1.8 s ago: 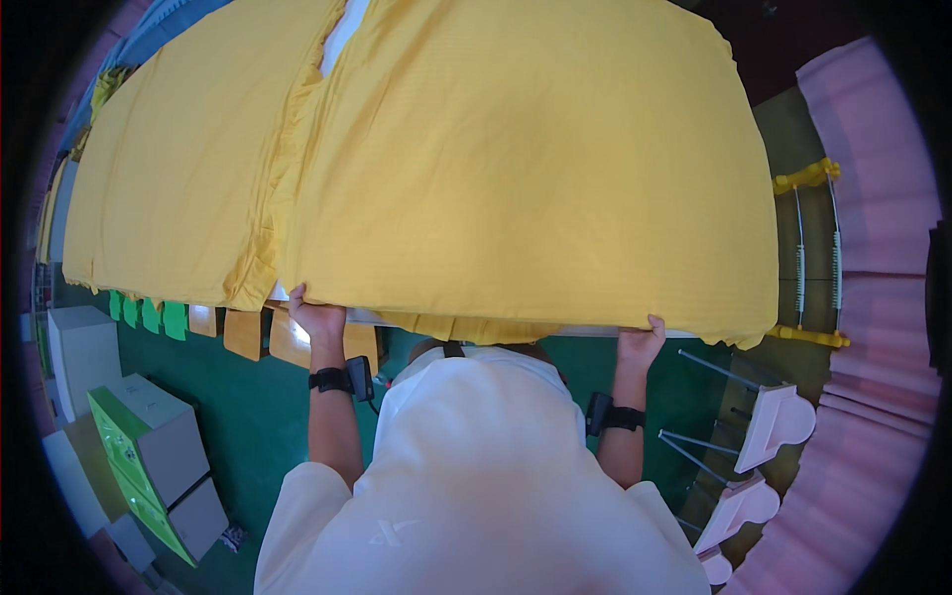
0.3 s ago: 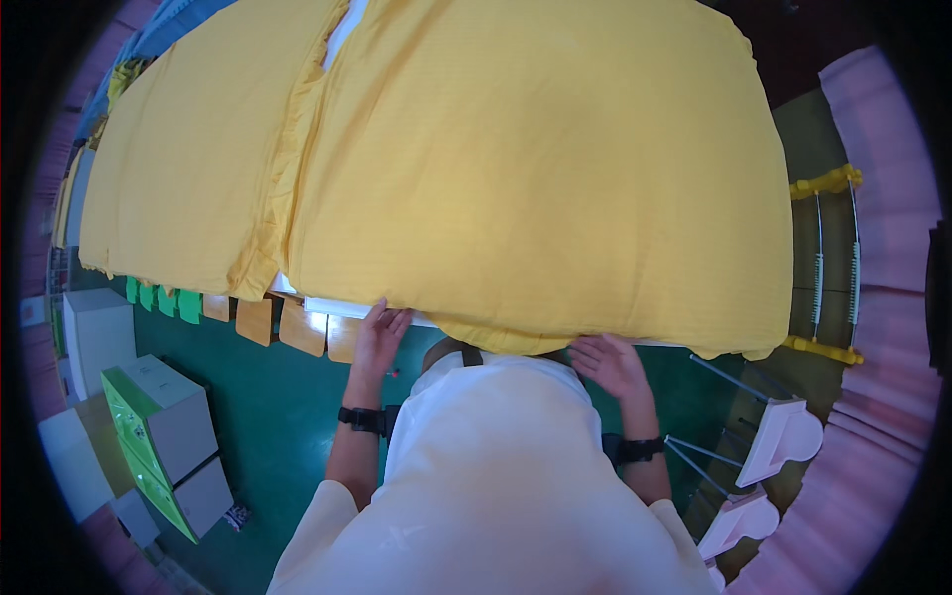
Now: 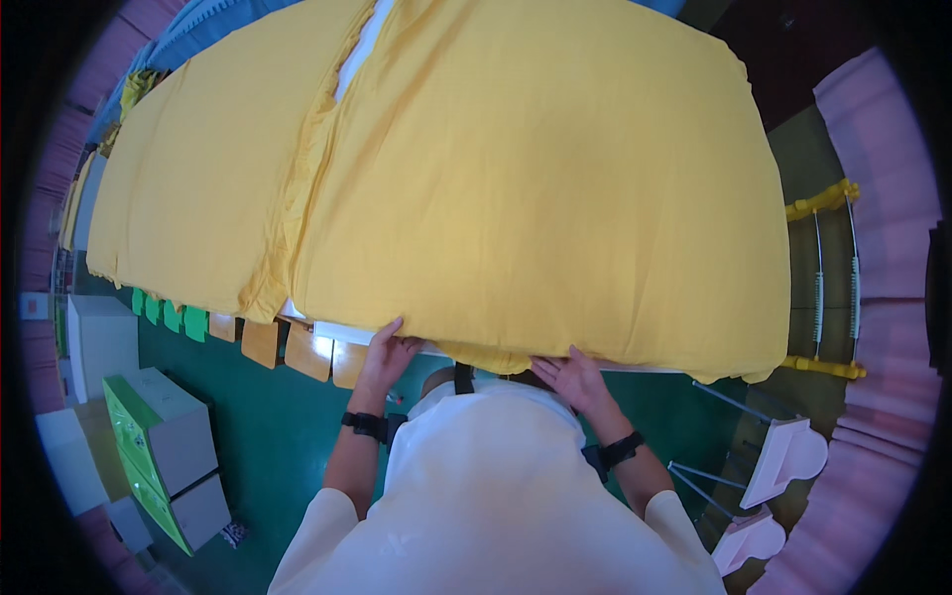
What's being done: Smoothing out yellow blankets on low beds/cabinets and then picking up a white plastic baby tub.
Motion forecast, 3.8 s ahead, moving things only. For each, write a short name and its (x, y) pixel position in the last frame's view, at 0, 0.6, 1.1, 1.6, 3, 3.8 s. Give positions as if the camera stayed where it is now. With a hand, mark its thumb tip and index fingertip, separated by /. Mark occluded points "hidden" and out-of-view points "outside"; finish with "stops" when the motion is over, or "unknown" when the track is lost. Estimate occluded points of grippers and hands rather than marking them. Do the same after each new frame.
yellow ruffled blanket: (547, 176) (548, 165) (526, 169) (510, 171) (530, 157) (509, 158)
left hand: (395, 315)/(406, 306) (388, 328)/(385, 352) (329, 267)/(320, 254) (335, 260)/(330, 254) (378, 162)/(357, 151) (350, 172)/(338, 157)
right hand: (568, 342)/(548, 337) (562, 343)/(555, 319) (600, 335)/(587, 325) (611, 339)/(598, 325) (553, 341)/(544, 328) (539, 346)/(534, 338)

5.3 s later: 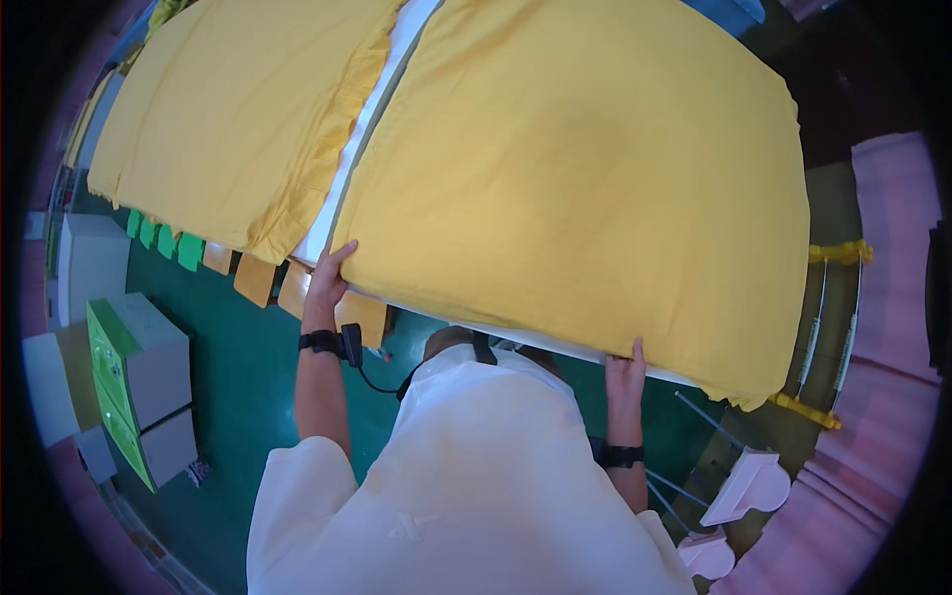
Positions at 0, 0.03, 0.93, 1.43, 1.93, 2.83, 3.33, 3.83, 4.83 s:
yellow ruffled blanket: (583, 161) (585, 162) (594, 163) (649, 188) (727, 247) (764, 260) (776, 269) (771, 272) (766, 273)
left hand: (352, 237)/(356, 227) (353, 237)/(355, 226) (397, 259)/(410, 252) (394, 247)/(388, 289) (626, 341)/(616, 343) (708, 365)/(730, 349) (717, 362)/(729, 353) (730, 370)/(750, 360) (719, 369)/(738, 358)
right hand: (641, 335)/(633, 324) (640, 335)/(632, 324) (610, 333)/(604, 324) (620, 369)/(606, 371) (733, 386)/(724, 373) (738, 374)/(737, 359) (765, 390)/(758, 384) (759, 381)/(759, 373) (763, 374)/(754, 368)

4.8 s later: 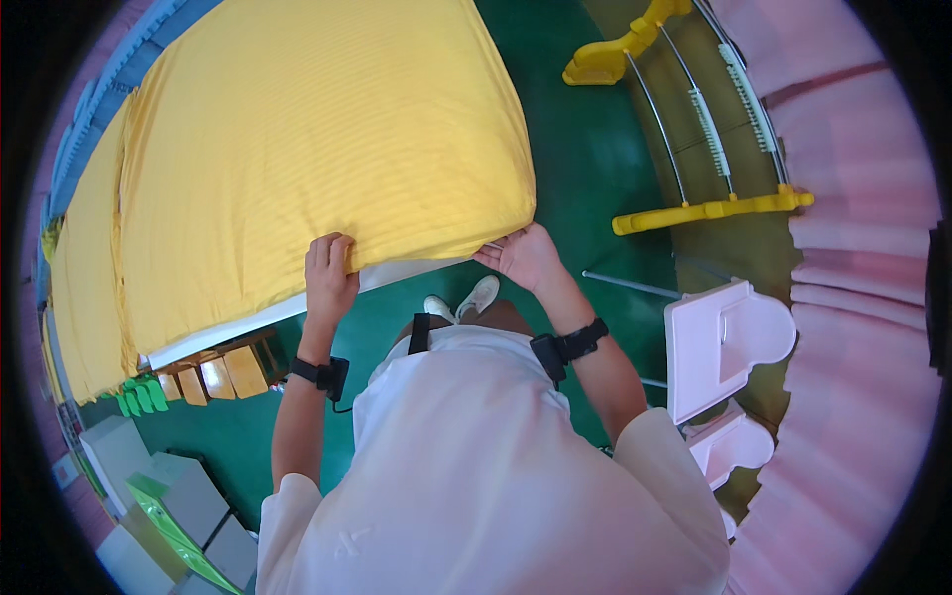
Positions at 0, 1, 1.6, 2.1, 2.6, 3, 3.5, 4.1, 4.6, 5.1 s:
yellow ruffled blanket: (300, 126) (323, 99) (323, 79) (312, 94) (334, 83) (322, 96) (338, 99) (332, 110) (332, 104) (323, 109)
left hand: (345, 263)/(349, 235) (413, 231)/(399, 222) (458, 202)/(441, 212) (452, 201)/(442, 214) (529, 158)/(535, 162) (533, 211)/(522, 215) (518, 205)/(517, 204) (537, 211)/(529, 215) (529, 203)/(521, 214) (537, 228)/(548, 237)
right hand: (511, 207)/(483, 211) (521, 169)/(511, 163) (498, 120)/(479, 116) (497, 96)/(479, 107) (474, 47)/(475, 49) (475, 41)/(451, 51) (491, 30)/(475, 44) (456, 16)/(451, 24) outside/(453, 9) (489, 12)/(498, 8)

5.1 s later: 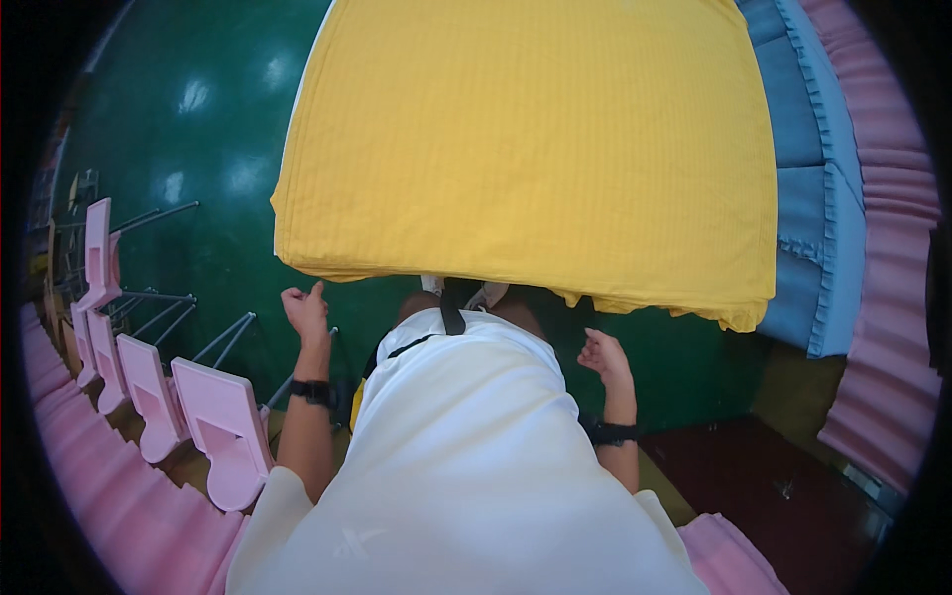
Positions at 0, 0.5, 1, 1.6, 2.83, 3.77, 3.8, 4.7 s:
yellow ruffled blanket: (531, 112) (539, 109) (541, 90) (552, 93) (543, 102) (536, 103) (544, 104) (688, 177)
left hand: (314, 276)/(304, 284) (327, 238)/(330, 238) (298, 207)/(298, 189) (320, 212)/(322, 200) (380, 222)/(396, 197) (327, 224)/(334, 249) (324, 221)/(330, 246) (616, 290)/(612, 300)
right hand: (587, 326)/(588, 337) (618, 277)/(607, 272) (631, 273)/(631, 246) (614, 275)/(614, 247) (547, 256)/(521, 244) (615, 281)/(598, 269) (615, 280)/(598, 266) (705, 317)/(697, 303)

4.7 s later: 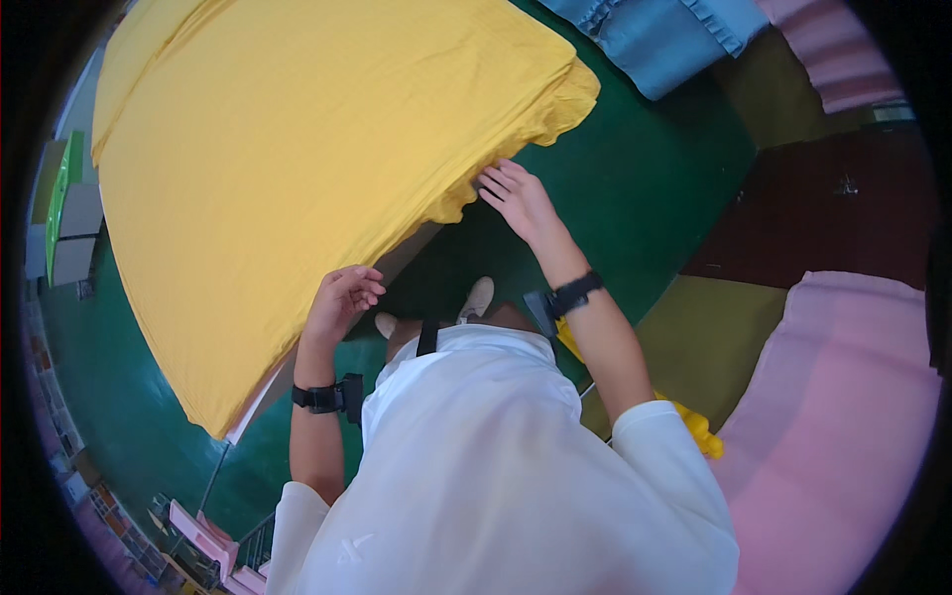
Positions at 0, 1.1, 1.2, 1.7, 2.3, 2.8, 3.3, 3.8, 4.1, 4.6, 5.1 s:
yellow ruffled blanket: (297, 134) (377, 65) (381, 67) (396, 46) (375, 59) (388, 46) (388, 46) (372, 31) (374, 33) (403, 19) (379, 33)
left hand: (363, 266)/(376, 273) (409, 216)/(422, 200) (412, 209)/(419, 199) (427, 203)/(415, 198) (435, 207)/(429, 210) (434, 203)/(426, 206) (429, 209)/(423, 209) (436, 212)/(423, 212) (435, 228)/(415, 231) (418, 219)/(421, 215) (400, 207)/(388, 195)
right hand: (513, 159)/(499, 155) (530, 155)/(488, 168) (532, 156)/(505, 178) (576, 76)/(562, 82) (551, 67)/(551, 75) (580, 64)/(567, 63) (583, 89)/(569, 95) (589, 98)/(566, 94) (578, 101)/(563, 89) (588, 54)/(562, 70) (587, 53)/(552, 50)

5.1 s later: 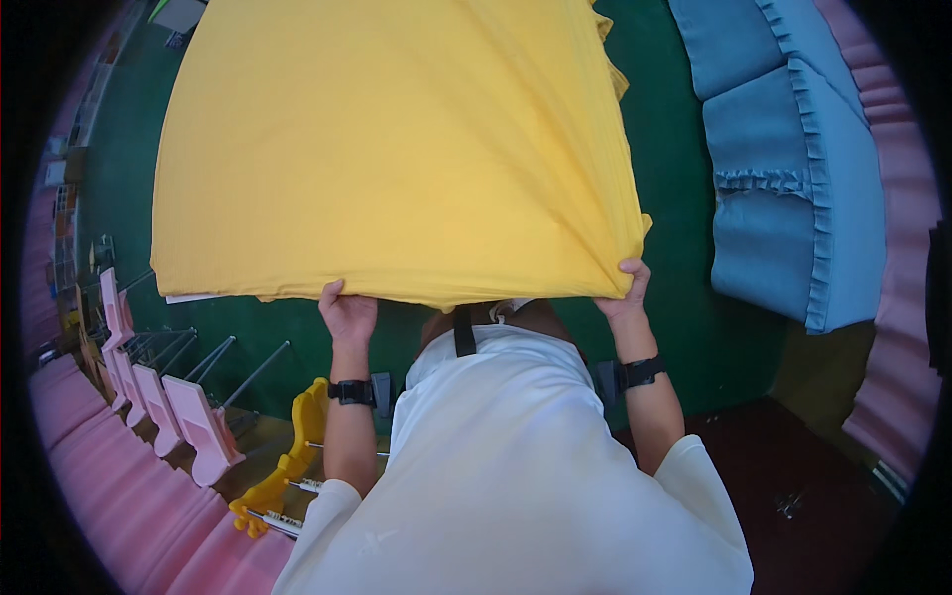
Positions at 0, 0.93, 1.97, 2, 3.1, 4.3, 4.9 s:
yellow ruffled blanket: (390, 122) (387, 127) (369, 131) (370, 130) (422, 54) (422, 54) (426, 33)
left hand: (337, 279)/(342, 256) (351, 272)/(361, 236) (269, 266)/(277, 268) (268, 263)/(277, 267) (542, 198)/(526, 194) (605, 147)/(614, 149) (585, 222)/(581, 216)
right hand: (623, 263)/(601, 226) (519, 285)/(496, 275) (579, 246)/(555, 245) (578, 244)/(555, 243) (665, 298)/(656, 308) (705, 59)/(698, 73) (558, 11)/(551, 38)

